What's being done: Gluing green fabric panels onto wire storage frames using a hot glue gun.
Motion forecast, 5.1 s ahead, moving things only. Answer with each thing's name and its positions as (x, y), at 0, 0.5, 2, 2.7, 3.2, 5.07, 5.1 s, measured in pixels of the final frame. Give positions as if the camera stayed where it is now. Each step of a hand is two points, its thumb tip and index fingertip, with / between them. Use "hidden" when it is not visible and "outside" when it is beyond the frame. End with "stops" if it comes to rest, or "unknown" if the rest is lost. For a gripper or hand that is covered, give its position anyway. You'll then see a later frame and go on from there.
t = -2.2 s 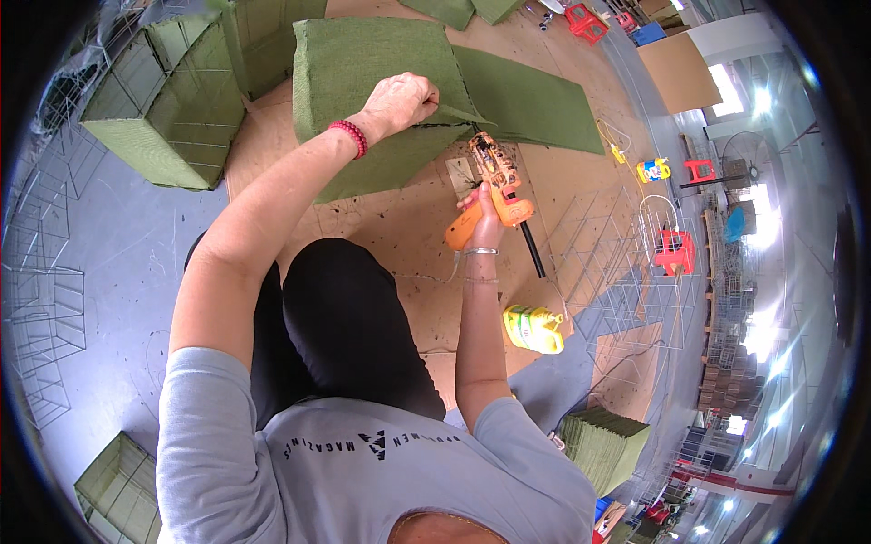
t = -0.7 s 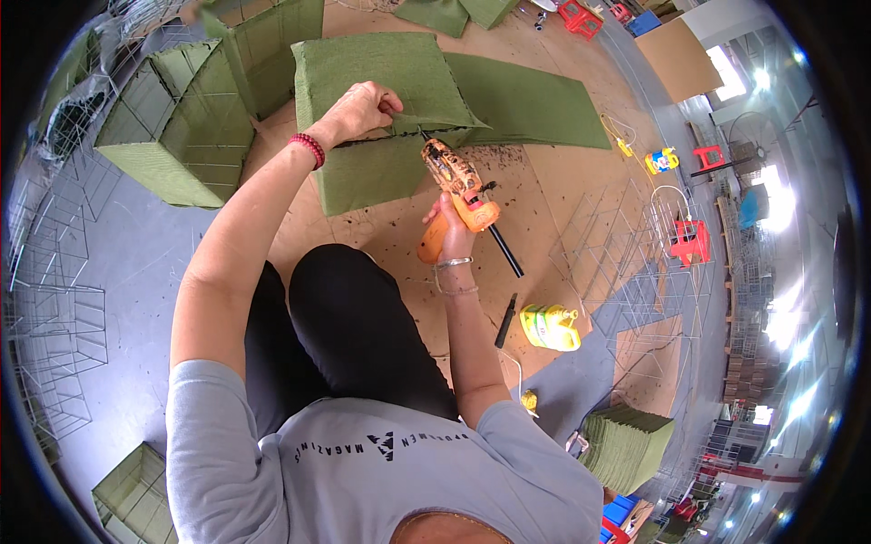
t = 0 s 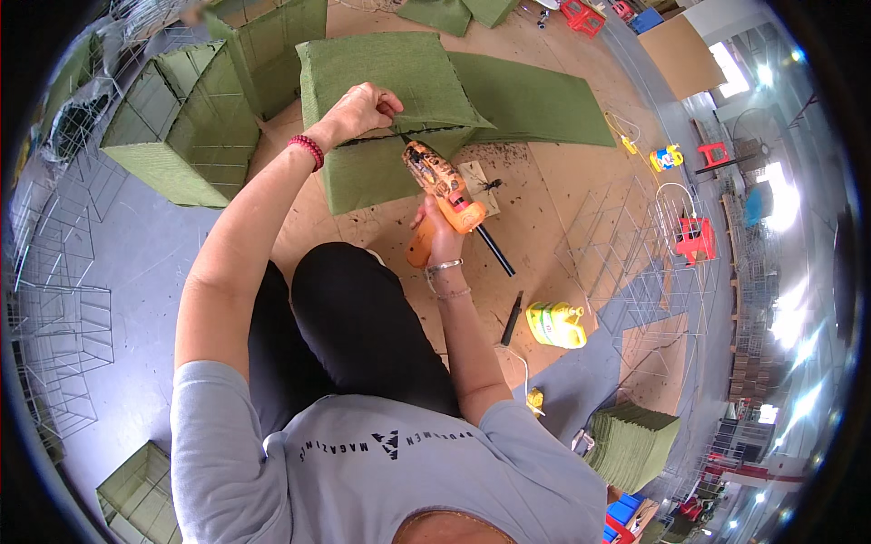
orange hot glue gun: (444, 193) (432, 193) (425, 192) (492, 239) (496, 233) (485, 207) (485, 207)
green fabric-covered wire box: (388, 103) (388, 105) (386, 104) (403, 99) (411, 98) (372, 106) (372, 106)
left hand: (386, 121)/(396, 108) (374, 123)/(385, 111) (359, 132)/(369, 117) (344, 143)/(355, 131) (338, 167)/(356, 151) (361, 162)/(368, 173) (361, 162)/(367, 174)
right hand: (430, 198)/(427, 202) (418, 200)/(414, 207) (412, 200)/(409, 204) (494, 232)/(483, 229) (489, 219)/(479, 223) (390, 161)/(382, 166) (389, 161)/(382, 165)

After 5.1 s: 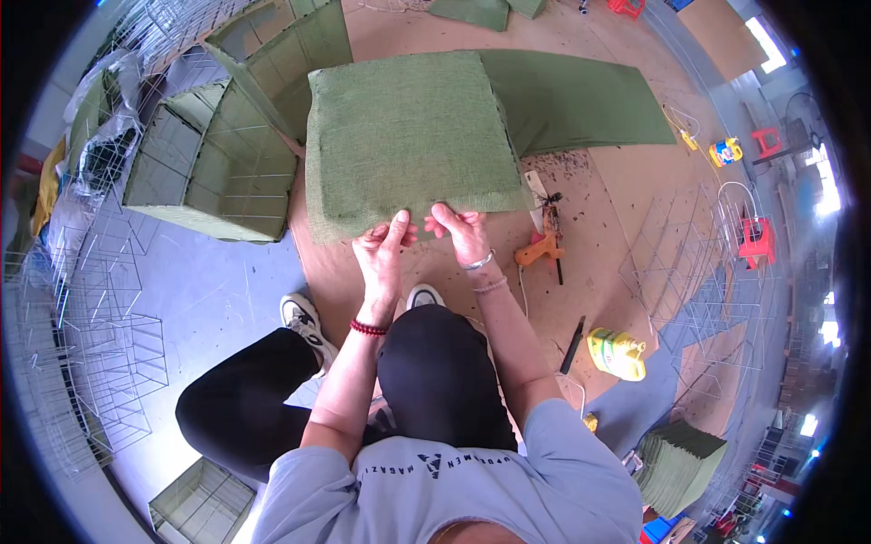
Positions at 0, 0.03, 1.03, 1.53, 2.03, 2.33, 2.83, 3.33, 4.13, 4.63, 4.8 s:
left hand: (403, 212)/(413, 223) (403, 213)/(412, 223) (373, 213)/(376, 213) (360, 218)/(369, 227) (347, 217)/(355, 222) (386, 207)/(389, 223) (379, 212)/(384, 225) (427, 199)/(415, 148) (444, 195)/(438, 162) (449, 194)/(440, 165) (466, 188)/(460, 160)
right hand: (437, 206)/(429, 209) (436, 206)/(428, 208) (424, 206)/(422, 208) (393, 208)/(388, 214) (387, 207)/(382, 212) (393, 202)/(385, 206) (416, 201)/(411, 208) (417, 200)/(410, 212) (454, 192)/(447, 198) (476, 190)/(471, 197) (477, 187)/(472, 192)

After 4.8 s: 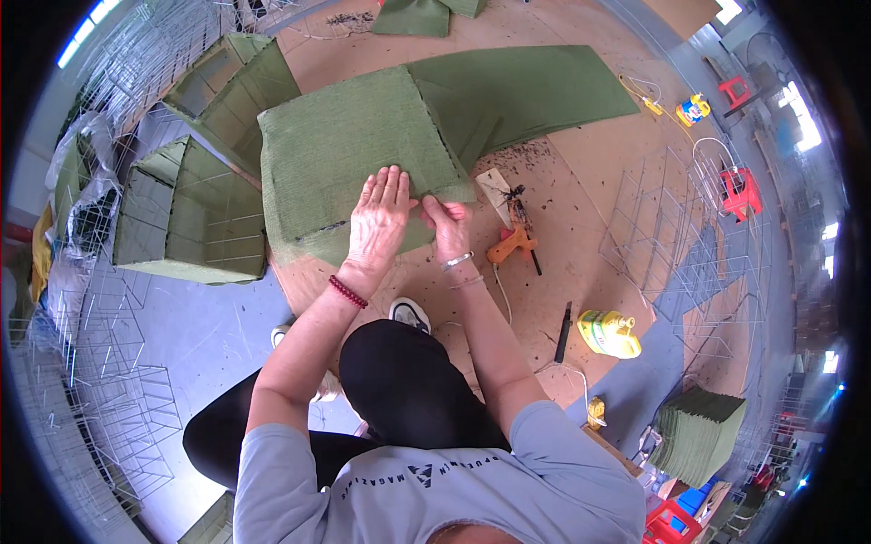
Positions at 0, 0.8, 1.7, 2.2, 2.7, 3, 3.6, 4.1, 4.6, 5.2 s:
green fabric-covered wire box: (357, 154) (358, 152) (343, 164) (342, 167) (348, 163) (342, 170) (343, 165) (342, 174) (325, 175) (333, 170)
left hand: (411, 200)/(400, 174) (428, 191)/(420, 169) (419, 208)/(412, 174) (371, 224)/(349, 189) (323, 235)/(303, 201) (324, 247)/(284, 195) (296, 206)/(264, 180) (334, 244)/(310, 235) (307, 227)/(291, 185) (317, 243)/(306, 195)
right hand: (424, 197)/(421, 202) (443, 189)/(440, 191) (414, 196)/(423, 147) (415, 206)/(420, 159) (337, 233)/(326, 187) (363, 227)/(358, 168) (426, 183)/(460, 143) (477, 120)/(468, 128) (349, 247)/(348, 199) (350, 249)/(347, 205)

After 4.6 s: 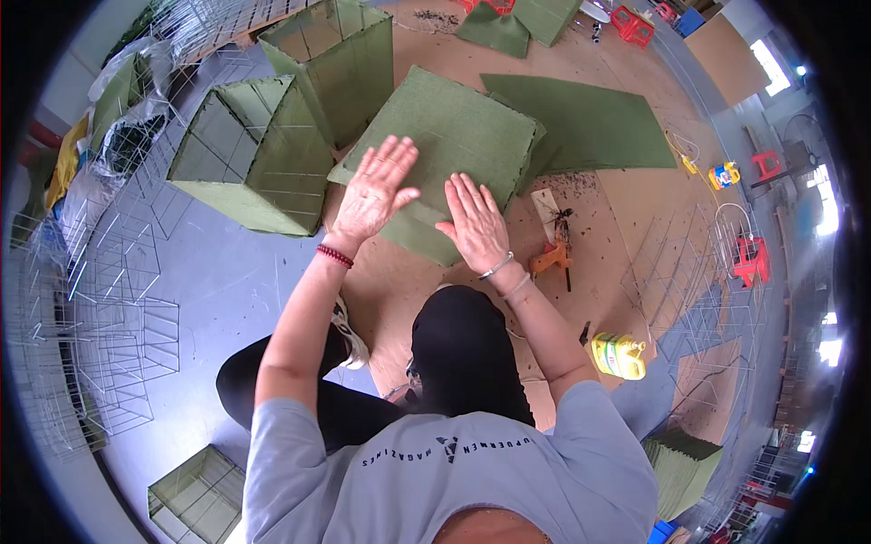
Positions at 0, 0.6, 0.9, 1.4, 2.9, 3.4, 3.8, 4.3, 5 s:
green fabric-covered wire box: (442, 152) (446, 150) (445, 151) (453, 153) (446, 154) (436, 148) (422, 154) (414, 154) (418, 166)
left hand: (414, 192)/(409, 151) (413, 210)/(415, 165) (410, 201)/(402, 160) (372, 142)/(358, 132) (461, 217)/(450, 178) (421, 200)/(417, 162) (420, 212)/(403, 175) (434, 230)/(427, 194) (443, 230)/(433, 190)
right hand: (442, 221)/(455, 179) (442, 224)/(453, 183) (436, 222)/(450, 186) (437, 221)/(451, 184) (461, 234)/(476, 201) (445, 261)/(464, 221) (475, 181)/(485, 147) (453, 200)/(460, 156) (487, 211)/(496, 177)

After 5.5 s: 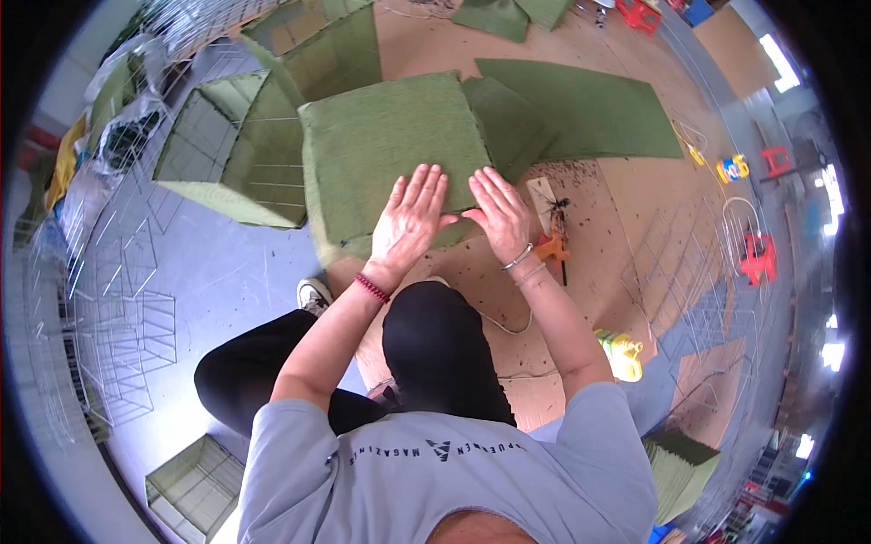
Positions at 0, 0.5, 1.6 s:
green fabric-covered wire box: (395, 159) (391, 165) (415, 137)
left hand: (451, 220)/(438, 174) (412, 228)/(384, 183) (198, 165)/(192, 170)
right hand: (464, 210)/(471, 177) (455, 198)/(471, 155) (466, 201)/(492, 160)

